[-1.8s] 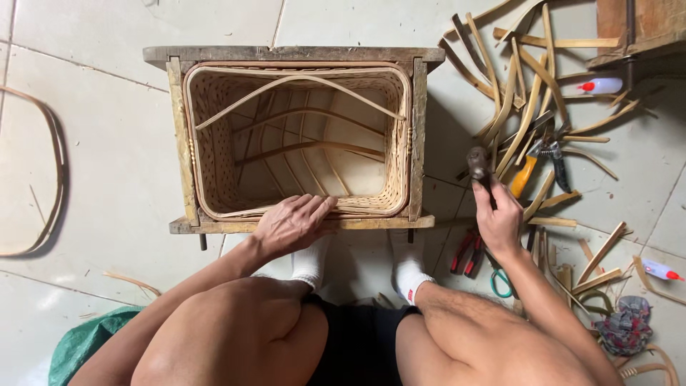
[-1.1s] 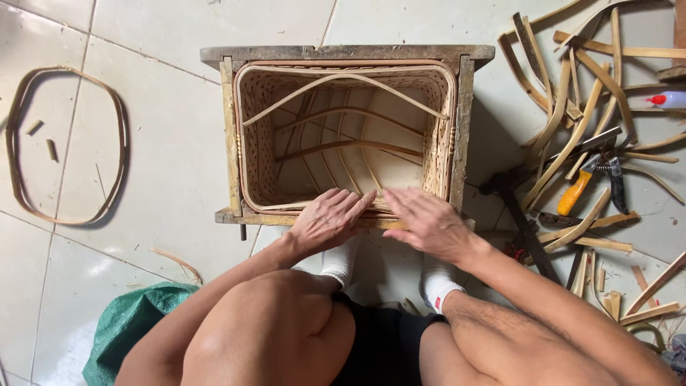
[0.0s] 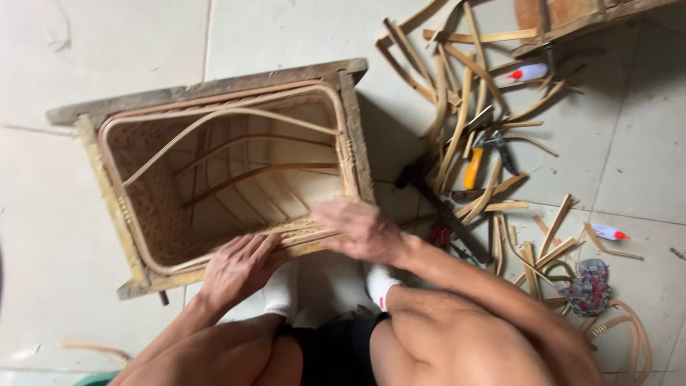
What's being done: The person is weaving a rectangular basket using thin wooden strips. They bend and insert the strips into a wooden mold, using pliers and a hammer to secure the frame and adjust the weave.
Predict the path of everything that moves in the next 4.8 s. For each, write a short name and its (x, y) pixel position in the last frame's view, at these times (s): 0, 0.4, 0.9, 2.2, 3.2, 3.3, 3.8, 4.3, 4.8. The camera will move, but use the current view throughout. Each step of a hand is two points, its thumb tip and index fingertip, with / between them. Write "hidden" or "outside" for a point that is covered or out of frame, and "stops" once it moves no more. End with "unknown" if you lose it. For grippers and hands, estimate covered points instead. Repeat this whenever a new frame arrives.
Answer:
wide golden wooden strip: (481, 74) (494, 77) (491, 62) (191, 167) (235, 186) (229, 184) (229, 162) stops
thin pale wooden strip: (414, 54) (414, 54) (414, 54) (414, 54) (414, 54) (414, 54) (432, 61) (124, 134) (187, 183)
left hand: (278, 260)/(274, 234) (266, 266)/(272, 230) (238, 250)/(201, 217) (144, 222)/(108, 214) (140, 225)/(127, 210) (143, 227)/(109, 216) (151, 239)/(101, 232) (149, 246)/(108, 238) (149, 241)/(108, 238)
right hand: (335, 230)/(327, 204) (477, 85)/(483, 84) (490, 80)/(493, 73) (115, 193)/(85, 186) (147, 216)/(138, 213) (163, 201)/(155, 193) (416, 39)/(420, 43) (137, 141)/(97, 133) (119, 211)/(89, 200)

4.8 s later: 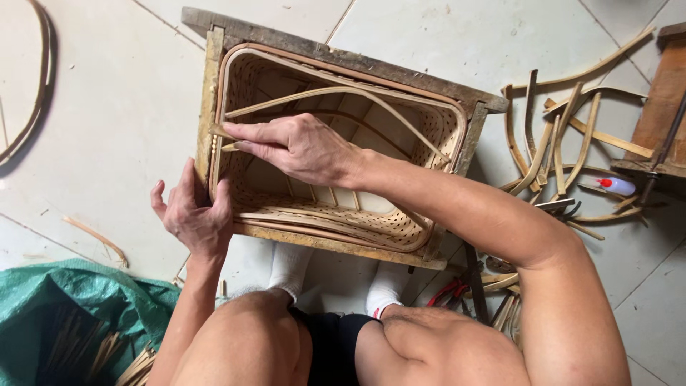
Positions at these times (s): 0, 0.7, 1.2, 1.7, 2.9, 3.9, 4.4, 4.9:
dark hammer: (474, 279) (474, 279) (474, 279) (474, 279) (474, 279) (482, 273) (509, 273) (509, 273)
red-handled pliers: (450, 292) (450, 292) (450, 292) (450, 292) (450, 292) (450, 292) (465, 299) (508, 288)
thin pale wooden strip: (322, 161) (307, 185) (319, 187) (342, 179) stops
left hand: (223, 180)/(192, 160) (227, 180)/(226, 161) (236, 182)/(200, 146) (381, 90)/(372, 32) (419, 115)/(397, 72) (429, 103)/(413, 72) (437, 116)/(416, 79) (439, 98)/(438, 79)
right hand: (246, 154)/(223, 128) (248, 183)/(234, 170) (272, 168)/(251, 153) (407, 134)/(412, 124) (479, 223)/(491, 215) (468, 298)/(481, 289) (432, 307)/(470, 299) (496, 299)/(481, 290)

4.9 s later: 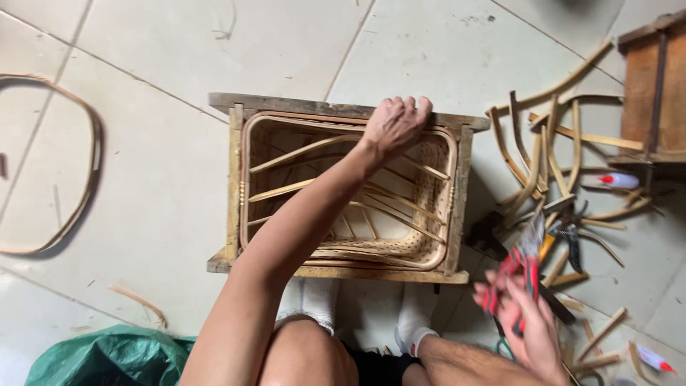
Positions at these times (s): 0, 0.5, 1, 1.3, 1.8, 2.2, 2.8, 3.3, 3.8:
red-handled pliers: (519, 270) (445, 196) (447, 187) (456, 188) (479, 184) (473, 175) stops
short bent wooden strip: (534, 177) (534, 177) (534, 177) (534, 177) (534, 177) (556, 156) (449, 190) (438, 195) (441, 194)
left hand: (419, 116)/(415, 100) (421, 125)/(417, 94) (430, 139)/(415, 96) (432, 142)/(406, 104) (403, 142)/(364, 116) (415, 219)/(417, 161) (350, 266)/(364, 247) (356, 272)/(366, 249) (377, 192)/(385, 164)
right hand: (515, 287)/(500, 281) (442, 208)/(420, 201) (441, 199)/(428, 209) (445, 202)/(428, 205) (478, 197)/(480, 195) (545, 147)/(551, 144) (447, 160)/(448, 140) (427, 164)/(430, 144) (427, 160)/(428, 142)

